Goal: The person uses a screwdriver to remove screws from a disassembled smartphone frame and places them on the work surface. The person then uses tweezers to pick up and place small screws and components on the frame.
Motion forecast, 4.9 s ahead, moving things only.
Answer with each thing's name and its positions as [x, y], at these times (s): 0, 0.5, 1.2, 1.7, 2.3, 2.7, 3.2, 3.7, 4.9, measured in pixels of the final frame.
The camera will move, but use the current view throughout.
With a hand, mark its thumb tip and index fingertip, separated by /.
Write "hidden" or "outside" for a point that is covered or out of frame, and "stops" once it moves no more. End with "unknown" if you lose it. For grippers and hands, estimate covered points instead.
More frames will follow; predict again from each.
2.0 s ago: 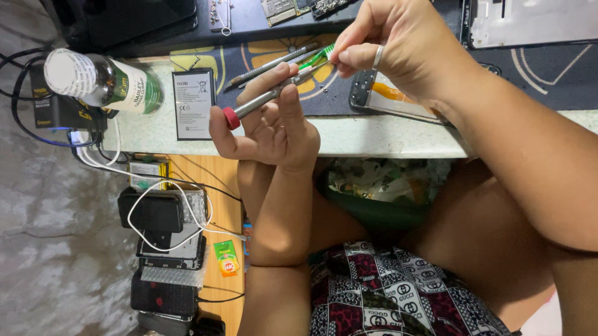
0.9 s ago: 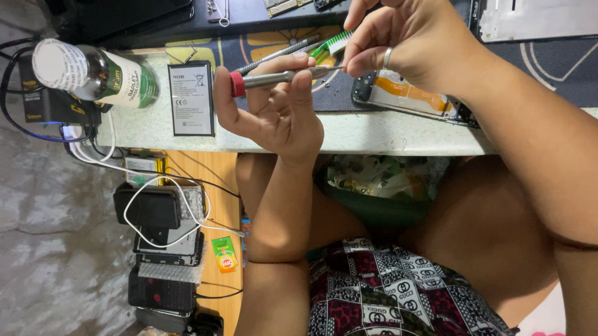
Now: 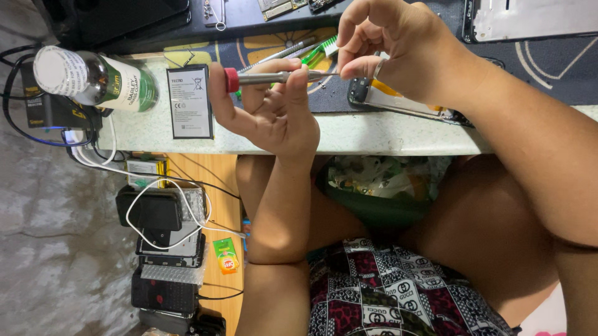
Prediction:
precision screwdriver with red cap: [275, 77] [276, 73] [275, 70] [277, 69] [284, 69] [294, 72] [311, 79] [342, 92] hidden
left hand: [300, 73]/[218, 70] [303, 72]/[220, 65] [300, 67]/[221, 60] [302, 68]/[224, 59] [311, 69]/[232, 58] [320, 72]/[242, 57] [341, 84]/[278, 53] [365, 92]/[338, 70] [374, 94]/[361, 76]
right hand: [345, 74]/[345, 37] [341, 75]/[347, 40] [337, 76]/[346, 30] [339, 76]/[350, 24] [356, 71]/[346, 30] [352, 82]/[348, 33] [362, 93]/[347, 55] [370, 92]/[344, 62] [377, 92]/[344, 68]

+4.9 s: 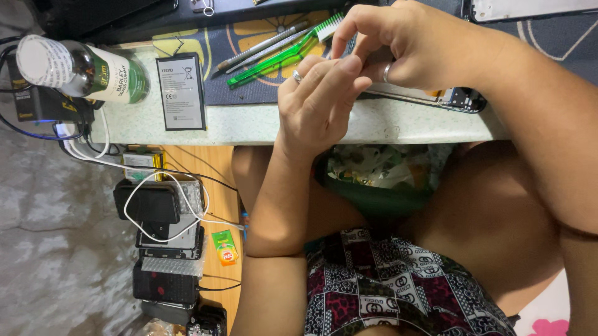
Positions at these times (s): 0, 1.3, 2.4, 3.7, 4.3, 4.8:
smartphone frame with teal edge: [416, 93] [416, 93] [419, 60] [426, 53] [433, 54] [423, 55]
left hand: [369, 78]/[355, 57] [372, 85]/[372, 74] [351, 76]/[330, 42] [353, 78]/[334, 37] [350, 73]/[341, 40] [351, 77]/[343, 42]
right hand: [374, 77]/[339, 51] [377, 74]/[344, 58] [395, 123]/[360, 85] [394, 105]/[357, 79] [390, 97]/[359, 79] [388, 109]/[355, 85]

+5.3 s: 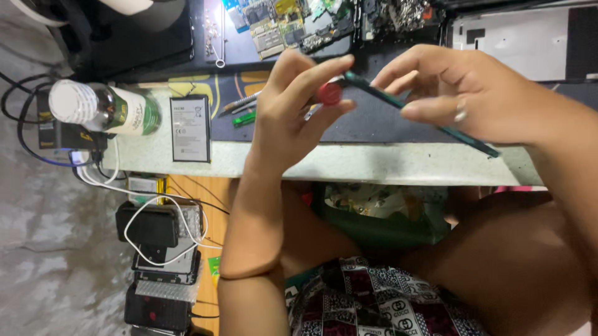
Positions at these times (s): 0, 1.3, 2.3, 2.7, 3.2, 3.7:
precision screwdriver with red cap: [322, 101] [294, 61] [324, 81] [336, 88] [301, 51] [280, 69]
smartphone frame with teal edge: [416, 112] [419, 62] [427, 67] [415, 87] [364, 63] [426, 92]
left hand: [342, 99]/[336, 70] [330, 56]/[317, 76] [359, 86]/[352, 98] [363, 94]/[356, 95] [332, 64]/[316, 70] [313, 61]/[321, 70]
right hand: [405, 117]/[380, 89] [489, 12]/[471, 9] outside/[499, 10] [459, 40]/[465, 27] [378, 110]/[371, 94] [473, 86]/[459, 100]

